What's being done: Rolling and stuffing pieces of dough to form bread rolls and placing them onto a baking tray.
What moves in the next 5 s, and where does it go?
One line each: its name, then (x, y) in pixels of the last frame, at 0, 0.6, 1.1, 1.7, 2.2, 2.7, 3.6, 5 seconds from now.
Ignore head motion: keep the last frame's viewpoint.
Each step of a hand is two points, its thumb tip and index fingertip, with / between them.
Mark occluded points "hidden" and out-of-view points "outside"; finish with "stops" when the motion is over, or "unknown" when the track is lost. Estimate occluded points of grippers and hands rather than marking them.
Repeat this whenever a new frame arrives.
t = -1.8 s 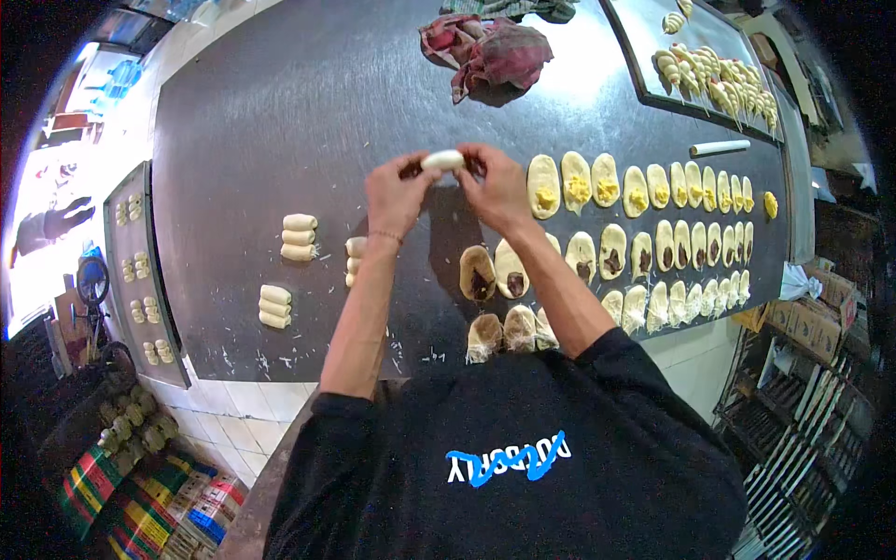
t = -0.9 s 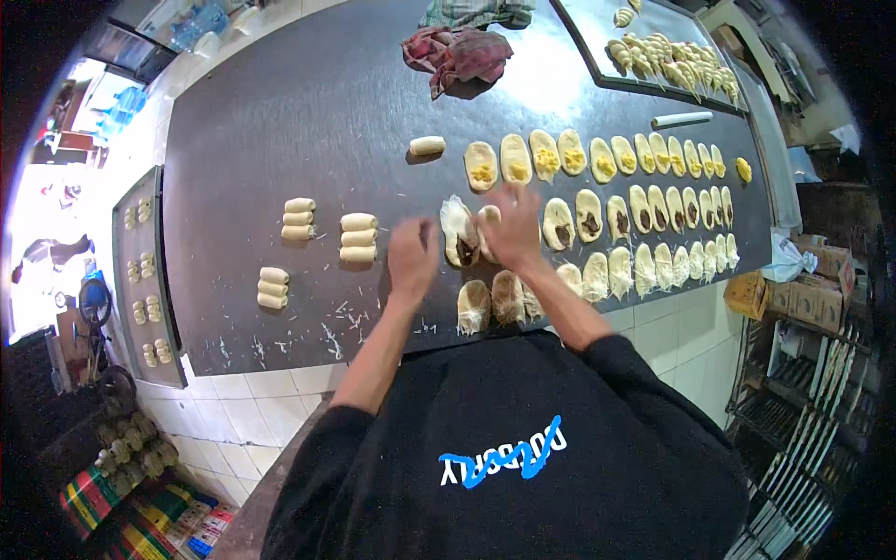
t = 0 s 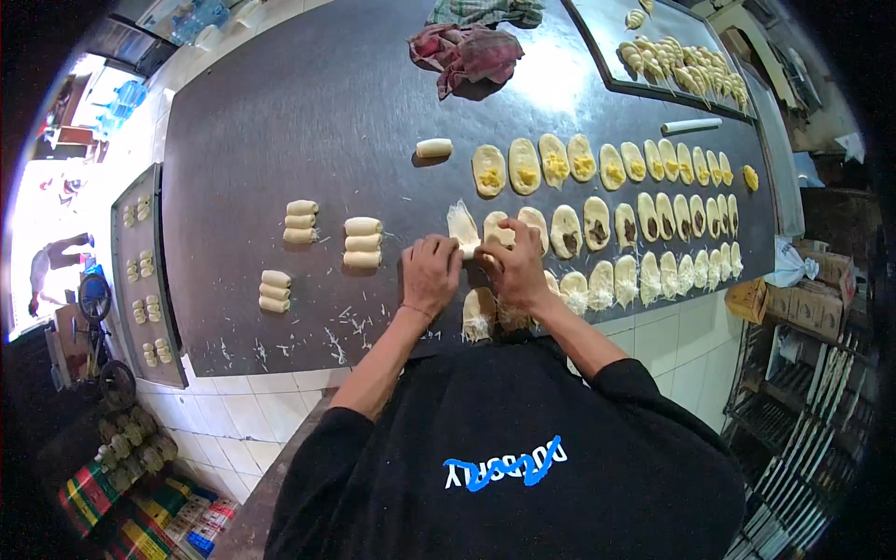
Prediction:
chocolate-filled dough piece: (465, 235) (453, 209) (453, 248) (437, 163) (442, 206) stops
cheese-filled dough piece: (479, 314) (479, 314) (479, 314) (479, 314) (479, 314) (475, 304) (478, 297) (459, 299)
left hand: (462, 250)/(455, 246) (424, 150)/(420, 145) (441, 258)/(441, 210) (425, 174)/(406, 132) (446, 246)/(417, 199) (467, 254)/(424, 215) (465, 276)/(450, 262) (447, 310)/(442, 262)
right hand: (481, 252)/(484, 240) (465, 212)/(452, 195) (461, 262)/(444, 222) (454, 167)/(458, 131) (466, 248)/(482, 195) (478, 254)/(520, 210) (492, 287)/(505, 275) (471, 305)/(465, 270)

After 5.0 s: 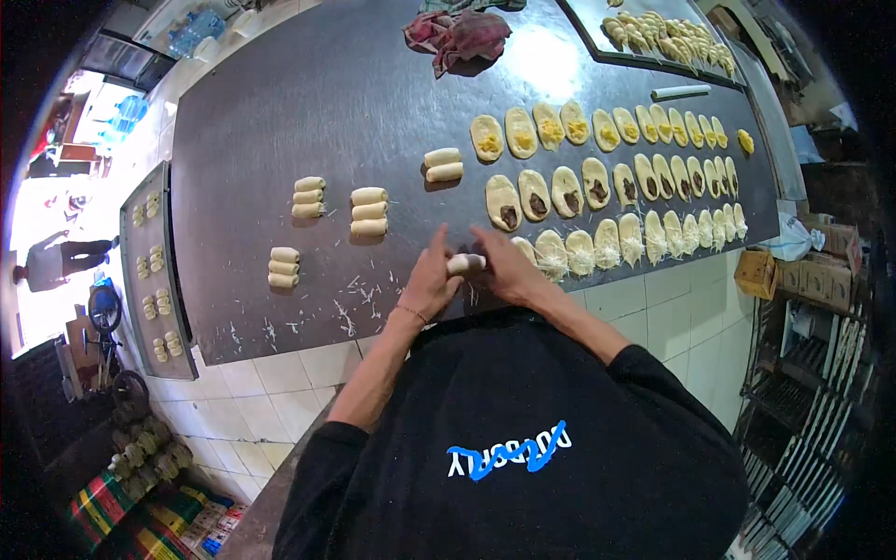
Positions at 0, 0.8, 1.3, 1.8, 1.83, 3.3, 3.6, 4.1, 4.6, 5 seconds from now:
pale rolled dough piece: (441, 157) (437, 164) (384, 137) (387, 126) stops
chocolate-filled dough piece: (444, 172) (440, 176) (387, 149) (384, 140) stops
cheese-filled dough piece: (466, 263) (443, 191) (389, 162) (380, 154) stops
yellow-filled dough piece: (486, 137) (486, 137) (486, 137) (486, 137) (486, 137) (482, 140) (484, 126) (477, 102) (469, 140) (472, 141)
left hand: (455, 278)/(447, 228) (444, 188)/(445, 194) (378, 150)/(361, 165) (320, 107)/(312, 103) (339, 106)/(333, 102) (465, 139)/(452, 136) (483, 149)/(477, 141) (471, 89)/(466, 90) (455, 147)/(439, 134) (483, 173)/(425, 137)
right hand: (478, 271)/(471, 235) (442, 163)/(440, 163) (390, 134)/(387, 133) (498, 104)/(497, 102) (506, 104)/(507, 102) (496, 147)/(499, 141) (498, 146)/(497, 138) (490, 106)/(489, 99) (480, 166)/(468, 129) (498, 163)/(529, 108)

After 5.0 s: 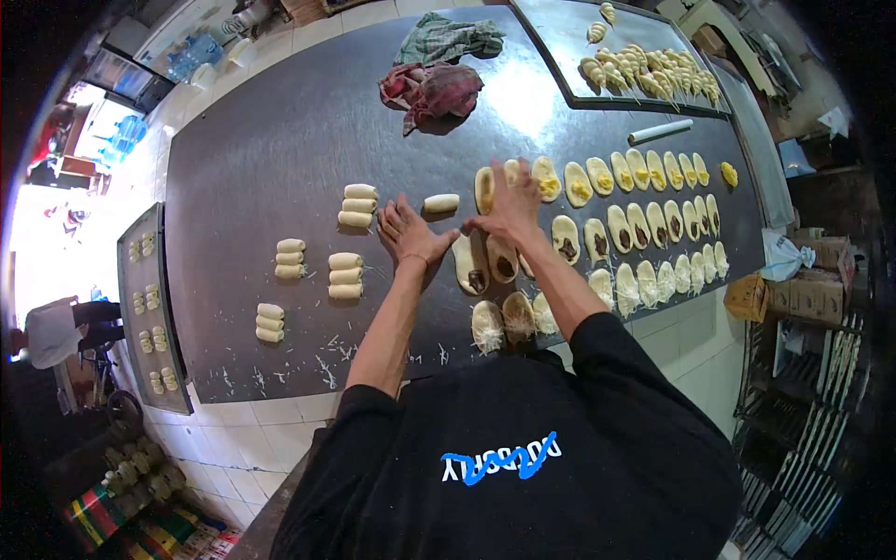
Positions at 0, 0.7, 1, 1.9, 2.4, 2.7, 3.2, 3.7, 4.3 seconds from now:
chocolate-filled dough piece: (470, 262) (470, 262) (468, 261) (458, 231) (452, 270) (455, 263) (443, 220) (446, 244) (446, 244)
left hand: (456, 232)/(400, 197) (469, 301)/(464, 296) (452, 261)/(442, 261) (417, 160)/(416, 153) (457, 276)/(446, 236) (450, 276)/(444, 232) (437, 231)/(437, 201) (482, 311)/(439, 258) (485, 347)/(480, 343)
right hand: (469, 223)/(500, 166) (485, 304)/(493, 297) (484, 251)/(493, 251) (461, 231)/(459, 221) (468, 279)/(448, 245) (466, 271)/(457, 235) (457, 231)/(454, 199) (493, 301)/(526, 242) (503, 339)/(502, 325)

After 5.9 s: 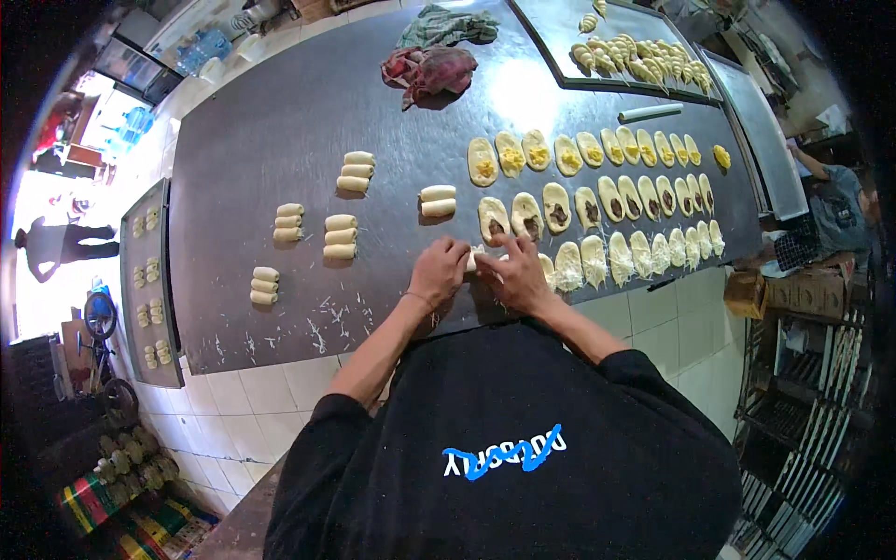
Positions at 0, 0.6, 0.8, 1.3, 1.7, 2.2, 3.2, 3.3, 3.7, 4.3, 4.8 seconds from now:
yellow-filled dough piece: (438, 193) (438, 193) (438, 193) (438, 193) (430, 214) (395, 223) stops
chocolate-filled dough piece: (438, 207) (438, 207) (438, 207) (438, 207) (428, 214) (396, 237) stops
cheese-filled dough piece: (473, 260) (447, 262) (452, 273) (439, 220) (429, 224) (395, 249) stops
left hand: (464, 244)/(465, 240) (449, 273)/(442, 227) (449, 285)/(443, 236) (429, 237)/(407, 205) (429, 234)/(426, 237) (366, 230)/(362, 222) (461, 142)/(440, 126) (466, 143)/(439, 117) (460, 152)/(449, 145) (483, 190)/(479, 186) (479, 182)/(478, 168)
right hand: (484, 254)/(479, 244) (457, 270)/(446, 236) (461, 281)/(452, 238) (457, 233)/(461, 208) (427, 197)/(428, 201) (431, 224)/(430, 221) (493, 142)/(507, 111) (486, 142)/(502, 103) (488, 140)/(489, 121) (496, 199)/(494, 191) (491, 173)/(491, 166)

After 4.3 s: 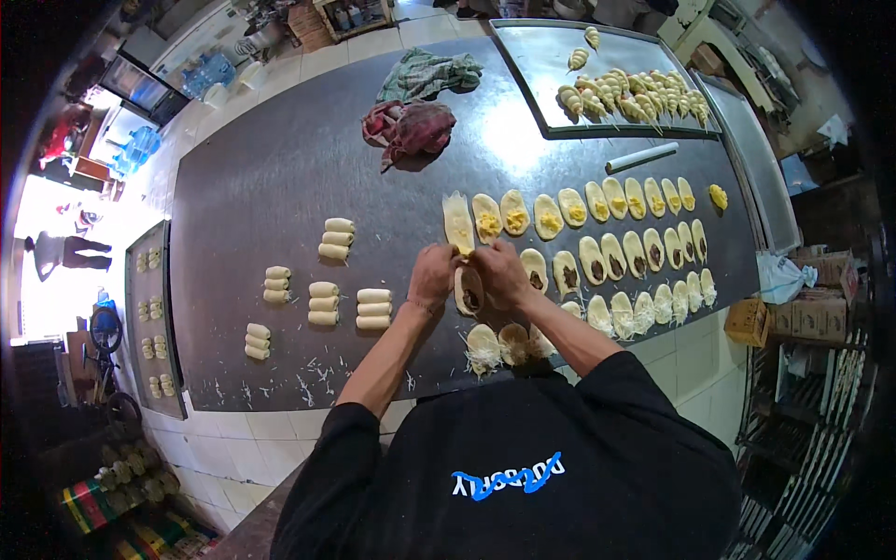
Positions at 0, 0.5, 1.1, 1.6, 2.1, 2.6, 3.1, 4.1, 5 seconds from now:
yellow-filled dough piece: (459, 230) (456, 222) (459, 240) (456, 228) (454, 206) (449, 198) (442, 248) (439, 226) (439, 226)
left hand: (459, 258)/(455, 253) (456, 248)/(456, 234) (458, 248)/(437, 239) (452, 224)/(451, 218) (432, 174)/(429, 170) (398, 238)/(397, 232) (436, 263)/(424, 238) (443, 254)/(414, 235) (453, 288)/(443, 284)
right hand: (473, 266)/(471, 259) (468, 239)/(469, 231) (472, 243)/(476, 234) (469, 226)/(469, 220) (459, 181)/(462, 179) (450, 208)/(451, 195) (461, 251)/(458, 227) (475, 240)/(496, 202) (483, 283)/(489, 277)

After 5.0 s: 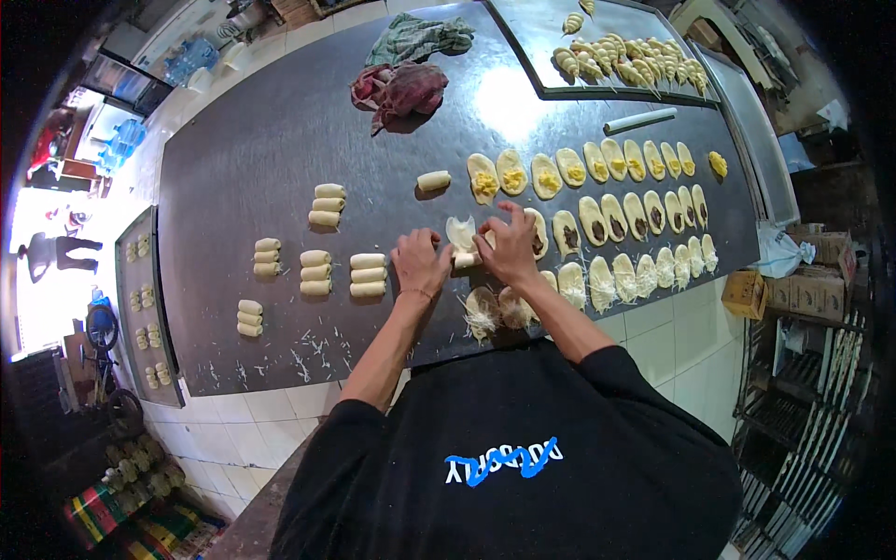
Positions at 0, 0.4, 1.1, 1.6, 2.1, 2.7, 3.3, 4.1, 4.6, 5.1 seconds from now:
chocolate-filled dough piece: (463, 248) (457, 226) (446, 261) (455, 267) (435, 193) (436, 223) stops
cheese-filled dough piece: (482, 311) (482, 311) (482, 311) (482, 311) (482, 311) (481, 310) (480, 305) (477, 300) (470, 288) (463, 280)
left hand: (449, 251)/(439, 247) (441, 203)/(437, 203) (434, 232)/(426, 204) (448, 275)/(438, 234) (429, 203)/(415, 169) (470, 294)/(419, 253) (469, 318)/(464, 309) (471, 299)/(462, 294) (455, 258)/(452, 249) (422, 223)/(413, 206)
right hand: (480, 245)/(487, 238) (469, 217)/(472, 206) (456, 275)/(438, 248) (468, 266)/(462, 222) (446, 198)/(445, 164) (488, 284)/(512, 231) (495, 302)/(497, 283) (493, 299)/(497, 290) (484, 270)/(484, 263) (471, 276)/(465, 268)

